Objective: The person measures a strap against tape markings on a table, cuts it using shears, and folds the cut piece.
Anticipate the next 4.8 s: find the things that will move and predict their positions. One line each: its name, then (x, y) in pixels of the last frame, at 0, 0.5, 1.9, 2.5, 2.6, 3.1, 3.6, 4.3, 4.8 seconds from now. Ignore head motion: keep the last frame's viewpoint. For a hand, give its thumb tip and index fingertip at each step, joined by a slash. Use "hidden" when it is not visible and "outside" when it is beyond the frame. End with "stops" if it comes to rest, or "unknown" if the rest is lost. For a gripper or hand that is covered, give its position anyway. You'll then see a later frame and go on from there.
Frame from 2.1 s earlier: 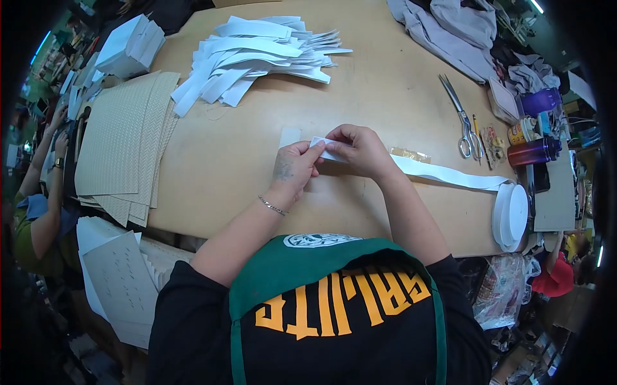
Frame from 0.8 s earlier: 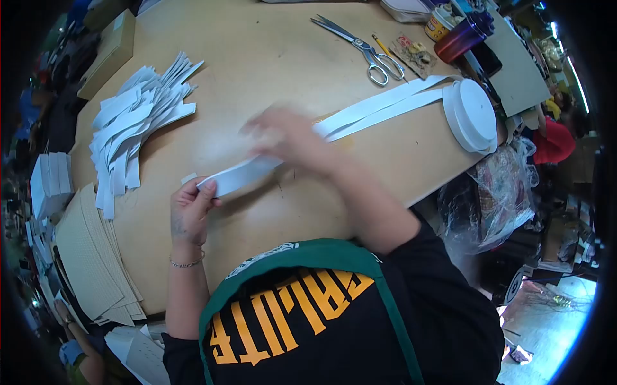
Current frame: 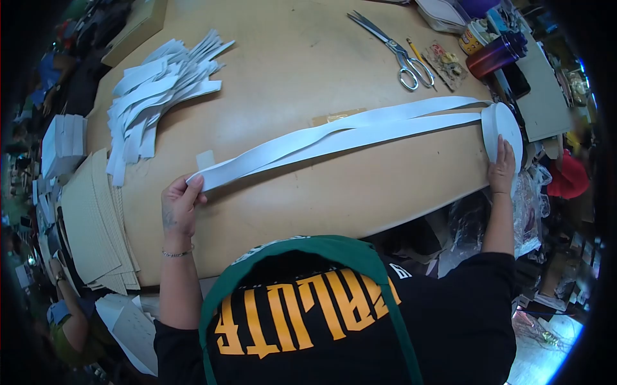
long white elastic strap: (337, 135) (300, 141) (335, 135) (312, 144) (313, 144) (309, 147) (304, 148) (316, 146) (311, 143)
left hand: (199, 176)/(204, 175) (188, 172)/(194, 169) (209, 168)/(214, 169) (212, 163)/(219, 163) (207, 160)/(214, 159) (209, 161)/(214, 159) (202, 162)/(206, 162) (189, 174)/(189, 171) (214, 177)/(209, 174)
right hand: (494, 160)/(501, 136) (308, 143)/(316, 128) (420, 98)/(424, 84) (230, 157)/(233, 154) (231, 155)/(235, 153) (225, 157)/(226, 153) (227, 180)/(218, 160) (237, 170)/(234, 163) (237, 165)/(232, 158)

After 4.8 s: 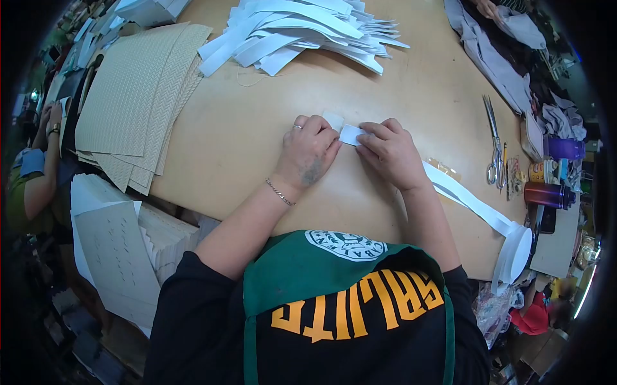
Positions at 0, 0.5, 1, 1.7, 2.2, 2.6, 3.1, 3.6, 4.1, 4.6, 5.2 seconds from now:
long white elastic strap: (442, 183) (433, 178) (428, 175) (425, 171) (424, 171) (427, 171) (430, 174) (431, 174) (430, 175) (425, 164) (442, 178)
left hand: (335, 144)/(335, 139) (336, 143)/(332, 141) (335, 144)/(333, 142) (319, 135)/(325, 131) (321, 138)/(328, 134) (330, 148)/(342, 136) (331, 146)/(342, 135) (327, 149)/(335, 139) (329, 148)/(340, 132) (340, 142)/(346, 130) (340, 152)/(336, 143)
right hand: (362, 150)/(363, 141) (361, 152)/(350, 136) (360, 151)/(349, 133) (359, 152)/(350, 131) (360, 152)/(350, 131) (359, 151)/(350, 133) (359, 151)/(350, 135) (360, 153)/(352, 134) (359, 152)/(352, 133) (426, 183)/(422, 151) (462, 192)/(465, 184)

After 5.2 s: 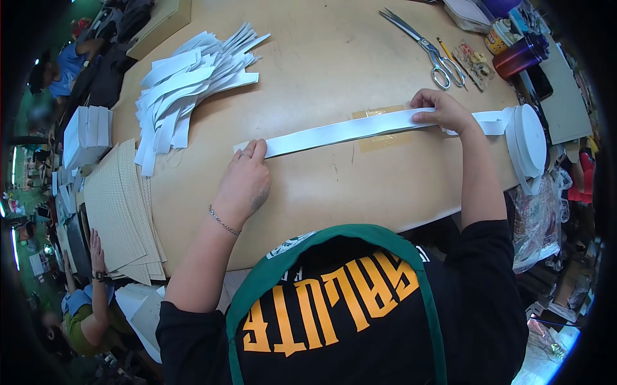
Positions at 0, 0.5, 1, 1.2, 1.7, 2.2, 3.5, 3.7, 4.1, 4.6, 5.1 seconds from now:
long white elastic strap: (376, 124) (381, 125) (388, 125) (385, 125) (378, 126) (408, 123) (388, 126) stops
silver metal shears: (426, 45) (426, 45) (426, 45) (426, 45) (426, 45) (426, 45) (419, 211) (400, 222) (393, 205) (387, 190) (387, 190)
left hand: (261, 171)/(257, 164) (259, 175)/(255, 163) (260, 172)/(255, 164) (258, 171)/(256, 162) (301, 164)/(308, 141) (318, 166)/(323, 134) (315, 166)/(338, 136) (318, 169)/(336, 138) (315, 171)/(336, 138) (313, 167)/(337, 137) (313, 166)/(336, 137)
right hand: (416, 119)/(415, 109) (311, 184)/(316, 147) (319, 174)/(332, 139) (320, 175)/(332, 138) (320, 177)/(331, 139) (347, 156)/(359, 123) (419, 242)/(418, 251) (400, 250)/(401, 261) (390, 232)/(390, 248) (381, 217)/(386, 238) (375, 219)/(378, 235)

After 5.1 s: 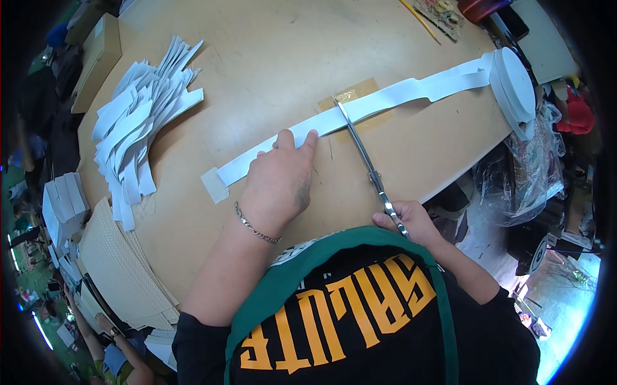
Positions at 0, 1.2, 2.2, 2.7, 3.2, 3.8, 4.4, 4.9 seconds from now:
long white elastic strap: (359, 108) (446, 85) (421, 122) (451, 87) (431, 94) (425, 95) (434, 93) (411, 104)
silver metal shears: (377, 181) (385, 4) stops
short white elastic strip: hidden (277, 145) (302, 198) (129, 112) hidden hidden hidden hidden
left hand: (289, 177)/(306, 136) (291, 183)/(308, 134) (290, 217)/(284, 209) (96, 132)/(76, 124) (346, 152)/(332, 123) (345, 128)/(336, 126) (350, 120)/(346, 121) (282, 168)/(285, 172)
right hand: (372, 216)/(378, 229) (362, 72)/(353, 50) (321, 190)/(315, 189) (390, 116)/(379, 85) (362, 123)/(360, 112) (362, 120)/(360, 111) (463, 65)/(475, 47) (513, 108)/(512, 86)

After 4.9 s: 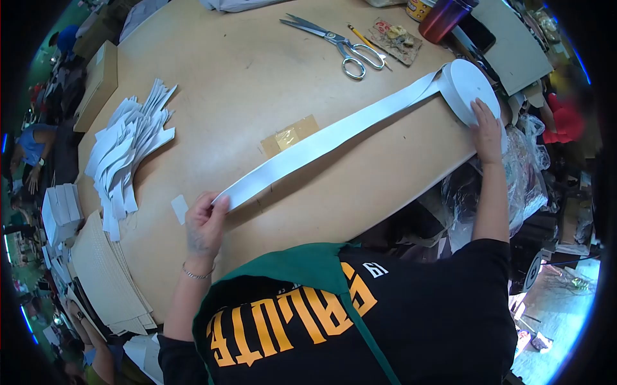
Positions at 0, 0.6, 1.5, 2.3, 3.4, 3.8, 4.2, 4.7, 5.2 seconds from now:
long white elastic strap: (333, 137) (323, 144) (291, 169) (284, 160) (249, 173) (238, 175) (235, 171) stops
left hand: (225, 198)/(230, 201) (217, 230)/(221, 232) (212, 221)/(211, 220) (201, 198)/(207, 200) (190, 219)/(184, 217) stops
right hand: (477, 125)/(473, 102) (458, 111)/(462, 88) (233, 216)/(220, 196) (207, 186)/(214, 184) (200, 196)/(209, 191) (200, 199)/(195, 199) stops

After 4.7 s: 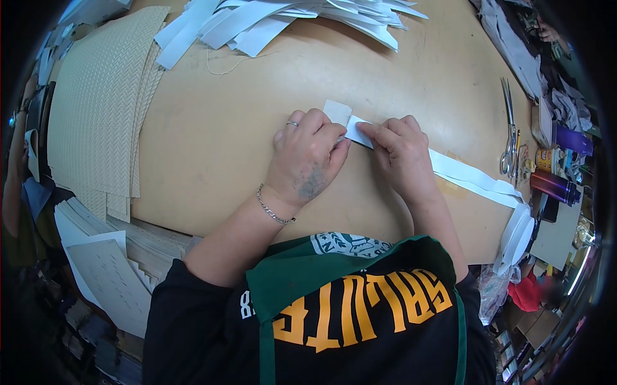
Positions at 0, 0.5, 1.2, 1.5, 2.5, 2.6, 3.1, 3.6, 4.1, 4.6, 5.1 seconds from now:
long white elastic strap: (445, 167) (444, 166) (445, 166) (445, 167) (464, 175) (477, 181) (461, 177) (459, 175) (470, 183) stops
left hand: (341, 144)/(339, 135) (339, 143)/(339, 138) (332, 147)/(342, 137) (332, 146)/(342, 134) (351, 160)/(350, 149) (350, 159)/(350, 149) (356, 155)/(377, 135) (364, 168)/(405, 145) stops
right hand: (374, 144)/(363, 129) (375, 142)/(366, 128) (374, 144)/(362, 129) (373, 145)/(362, 130) (386, 149)/(393, 129) (417, 164)/(423, 144) (463, 180)/(466, 171) (464, 177)/(468, 171) (406, 198)/(431, 168) (435, 181)/(432, 163) (430, 186)/(434, 165)

